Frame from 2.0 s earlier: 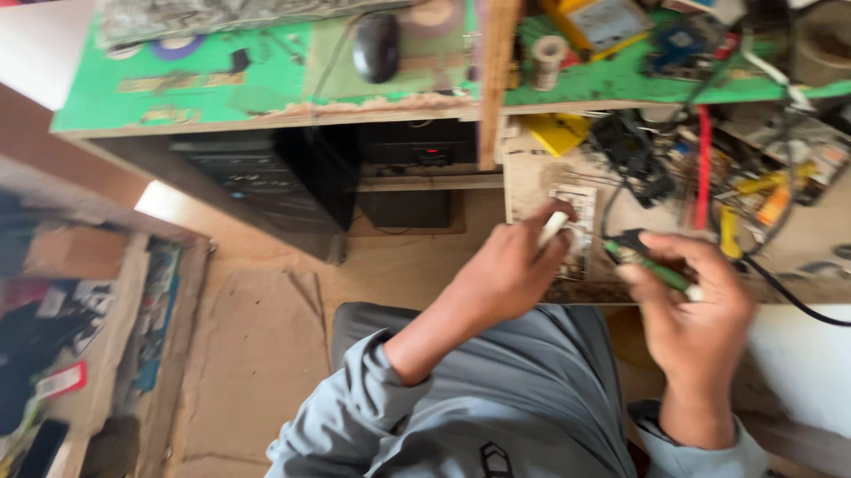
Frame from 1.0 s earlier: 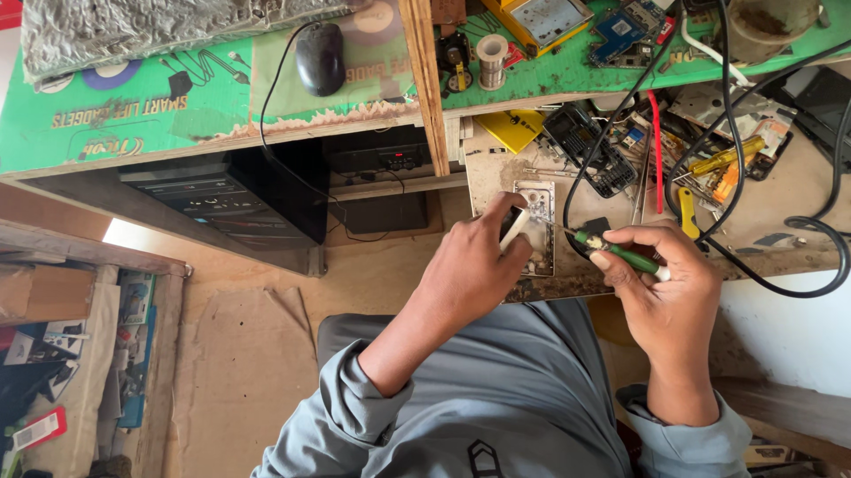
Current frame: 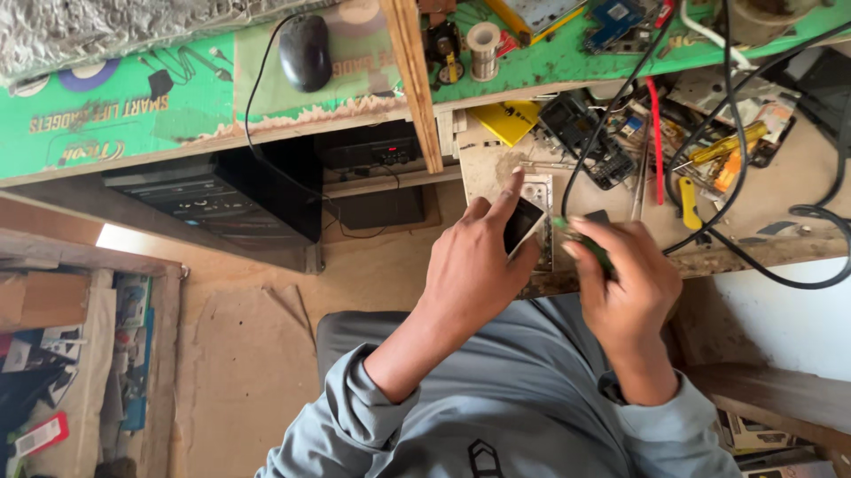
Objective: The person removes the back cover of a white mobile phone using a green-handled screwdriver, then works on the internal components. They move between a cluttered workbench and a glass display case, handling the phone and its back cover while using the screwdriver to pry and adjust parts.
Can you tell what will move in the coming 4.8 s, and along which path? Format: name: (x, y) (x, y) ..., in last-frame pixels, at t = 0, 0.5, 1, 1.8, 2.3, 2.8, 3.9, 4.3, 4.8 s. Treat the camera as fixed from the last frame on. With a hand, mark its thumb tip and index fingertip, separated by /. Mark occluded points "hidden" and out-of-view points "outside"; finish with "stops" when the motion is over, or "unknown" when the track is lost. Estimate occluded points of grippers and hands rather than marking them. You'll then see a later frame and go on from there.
white mobile phone with open black back: (521, 227) (525, 225) (525, 227) (525, 225) (442, 249) (453, 246) (485, 227) (493, 216) (508, 204)
green-handled screwdriver: (580, 239) (591, 236) (598, 216) (581, 210) (586, 220) (558, 286) (559, 280) (560, 268) (570, 254)
left hand: (531, 244)/(514, 165) (537, 242)/(520, 165) (538, 242)/(523, 163) (534, 239)/(519, 158) (408, 208)/(474, 196) (401, 210)/(488, 223) (485, 226)/(505, 222) (494, 219)/(504, 221) (510, 207)/(523, 202)
right hand: (568, 233)/(579, 216) (566, 226)/(573, 215) (556, 218)/(559, 212) (559, 220)/(570, 219) (596, 229)/(584, 208) (550, 291)/(562, 270) (551, 273)/(572, 265) (559, 269)/(571, 259) (585, 250)/(581, 223)

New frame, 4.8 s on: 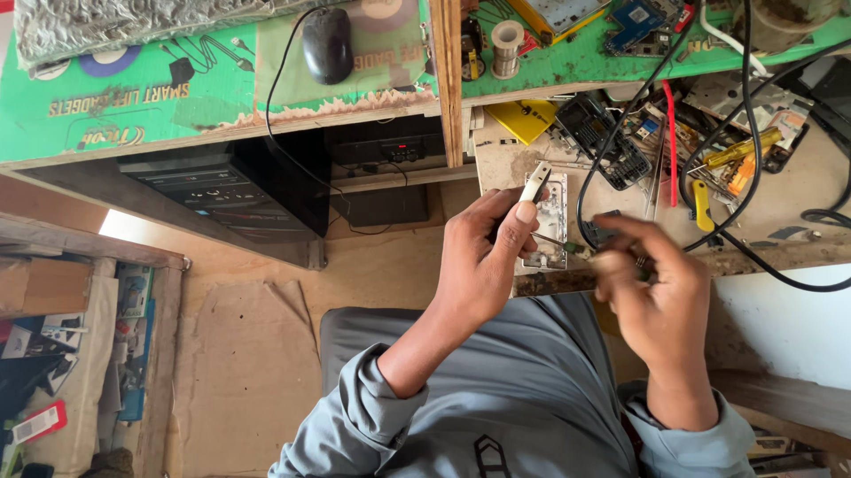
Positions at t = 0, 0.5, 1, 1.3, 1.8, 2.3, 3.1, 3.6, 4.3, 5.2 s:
white mobile phone with open black back: (528, 202) (522, 208) (514, 213) (514, 215) (520, 216) (510, 213) (531, 215) (515, 219) (519, 197) (522, 195)
green-handled screwdriver: (585, 254) (592, 255) (588, 254) (586, 255) (594, 256) (630, 255) (600, 276) (568, 274) (571, 268) (582, 262)
left hand: (532, 204)/(541, 201) (522, 201)/(544, 204) (508, 194)/(540, 200) (507, 194)/(542, 199) (513, 191)/(545, 204) (489, 172)/(539, 199) (509, 171)/(567, 204) (498, 182)/(542, 210) (519, 187)/(533, 203) (521, 188)/(533, 206)
right hand: (601, 250)/(597, 224) (593, 257)/(602, 221) (582, 260)/(590, 232) (589, 252)/(588, 228) (590, 256)/(597, 241) (626, 259)/(636, 246) (598, 278)/(607, 260) (565, 276)/(578, 261) (559, 264)/(584, 262) (580, 271)/(595, 248)

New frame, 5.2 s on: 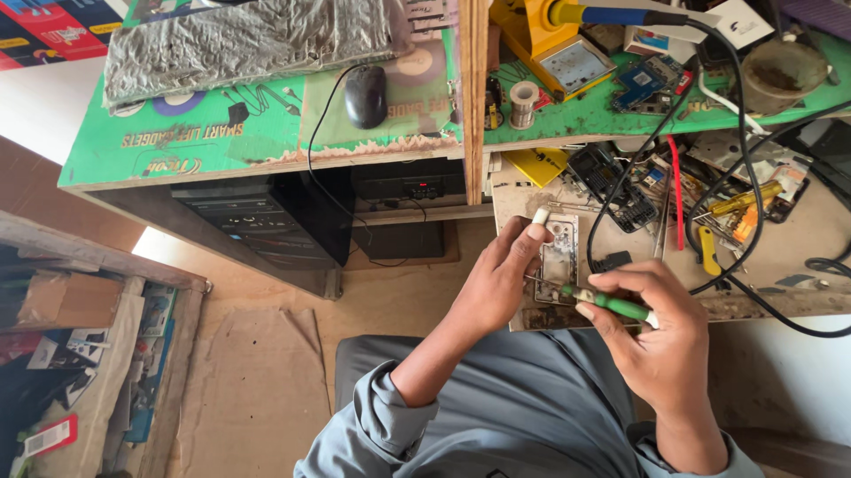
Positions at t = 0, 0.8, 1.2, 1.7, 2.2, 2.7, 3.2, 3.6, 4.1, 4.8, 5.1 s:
white mobile phone with open black back: (535, 234) (539, 230) (538, 231) (543, 225) (548, 221) (531, 233) (515, 223) (478, 256) (478, 279) (500, 280) (514, 279)
green-handled screwdriver: (590, 297) (596, 295) (593, 297) (595, 291) (605, 283) (615, 281) (626, 274) (608, 282) (590, 305) (596, 267) (600, 267)
left hand: (534, 227)/(546, 244) (537, 226)/(549, 246) (538, 226)/(550, 247) (540, 216)/(555, 241) (548, 211)/(562, 237) (526, 203)/(554, 223) (499, 194)/(537, 197) (512, 278)/(502, 246) (509, 310)/(501, 274) (520, 303)/(509, 264) (529, 301)/(522, 266)
right hand: (589, 306)/(603, 285) (588, 305)/(601, 278) (587, 296)/(588, 274) (587, 292)/(591, 272) (602, 291)/(612, 271) (606, 288)/(620, 269) (629, 277)/(631, 261) (606, 284)/(615, 264) (599, 314)/(587, 297) (594, 273)/(598, 256) (598, 272)/(604, 257)

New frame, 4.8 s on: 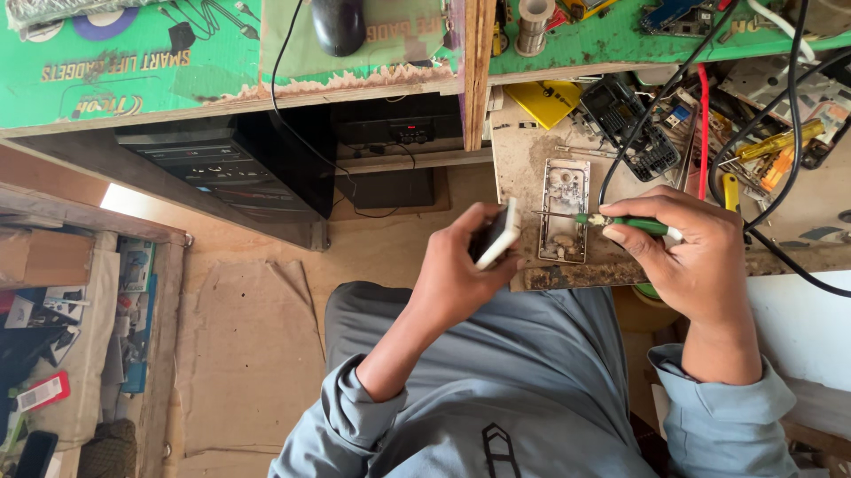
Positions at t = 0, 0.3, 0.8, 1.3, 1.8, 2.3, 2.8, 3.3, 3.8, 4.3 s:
white mobile phone with open black back: (499, 235) (514, 234) (530, 252) (528, 244) (529, 198) (465, 243) (429, 271) (423, 288) (411, 259) (279, 256)
green-handled screwdriver: (608, 220) (613, 220) (648, 202) (655, 198) (708, 214) (650, 211) stops
stained white phone back cover: (564, 210) (564, 210) (564, 210) (564, 210) (564, 210) (564, 210) (564, 210) (547, 211) (484, 223) (290, 220)
left hand: (521, 260)/(508, 217) (530, 258)/(524, 219) (509, 265)/(537, 227) (506, 264)/(538, 217) (550, 215)/(536, 172) (421, 201)/(504, 207) (391, 239)/(461, 233) (385, 256)/(454, 249) (377, 229)/(430, 215) (239, 239)/(293, 218)
right hand: (605, 227)/(610, 208) (610, 226)/(618, 209) (649, 205)/(658, 190) (655, 198)/(664, 191) (709, 213)/(725, 204) (624, 224)/(639, 222) (535, 239)/(581, 219) (532, 241)/(571, 216) (476, 252)/(504, 211) (303, 255)/(295, 200)

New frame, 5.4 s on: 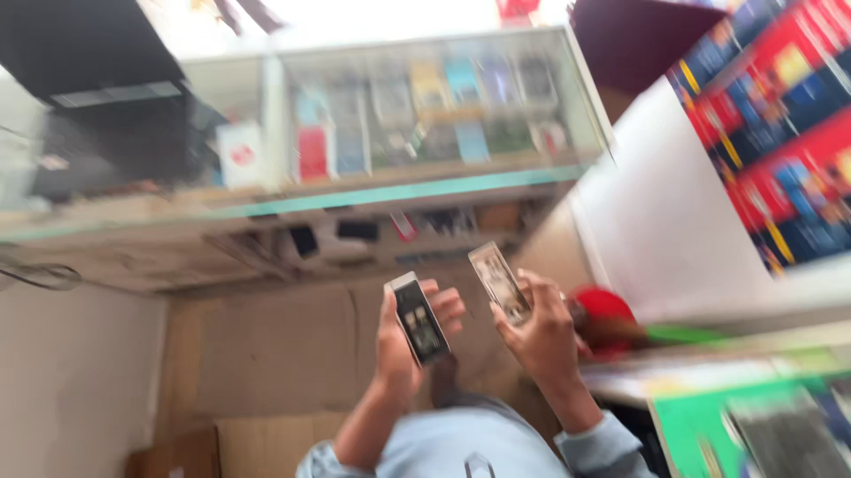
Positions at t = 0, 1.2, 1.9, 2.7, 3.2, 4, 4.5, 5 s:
white mobile phone with open black back: (419, 320) (368, 151) (367, 130) (382, 111) (381, 107) (381, 113) (389, 102) (387, 90)
stained white phone back cover: (500, 283) (443, 133) (435, 117) stops
left hand: (384, 292)/(434, 283) (344, 126)/(382, 134) (349, 108)/(379, 115) (372, 91)/(390, 100) (374, 87)/(393, 99) (364, 92)/(392, 100) (374, 80)/(394, 88) (376, 63)/(394, 71)
right hand: (497, 306)/(522, 272) (437, 138)/(453, 112) (427, 117)/(443, 93) (427, 37)/(432, 22) outside (433, 4)/outside (414, 108)/(424, 108) (406, 103)/(402, 111)

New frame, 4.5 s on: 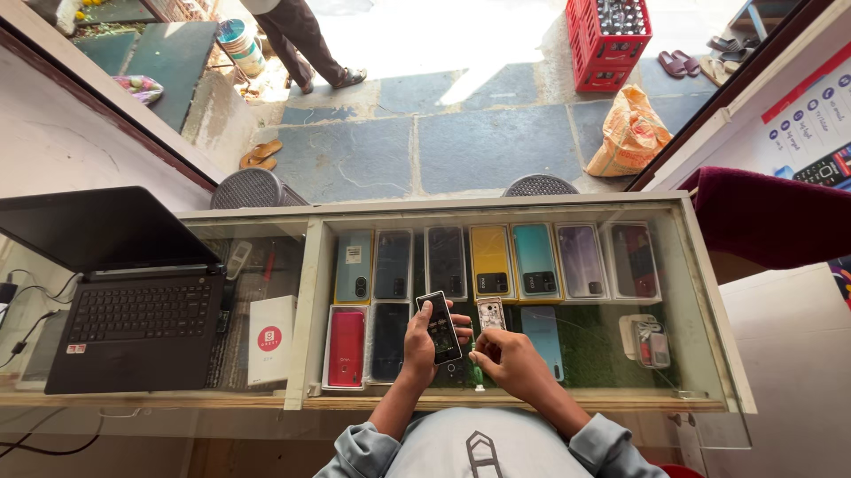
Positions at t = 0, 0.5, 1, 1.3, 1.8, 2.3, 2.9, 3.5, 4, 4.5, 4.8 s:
left hand: (424, 301)/(449, 303) (427, 298)/(450, 298) (452, 299)/(448, 281) (454, 298)/(446, 285) (442, 296)/(438, 290) (438, 296)/(434, 292) (441, 302)/(437, 297) (437, 303)/(434, 298) (440, 305)/(440, 302) (440, 306)/(439, 301) (444, 312)/(442, 305)
right hand: (472, 357)/(484, 357) (461, 347)/(456, 347) (471, 354)/(458, 345) (464, 357)/(456, 347) (449, 359)/(440, 350) (445, 362)/(435, 347) (446, 352)/(439, 345) (443, 348)/(437, 339) (446, 349)/(444, 349) (448, 341)/(445, 331) (450, 338)/(449, 331)

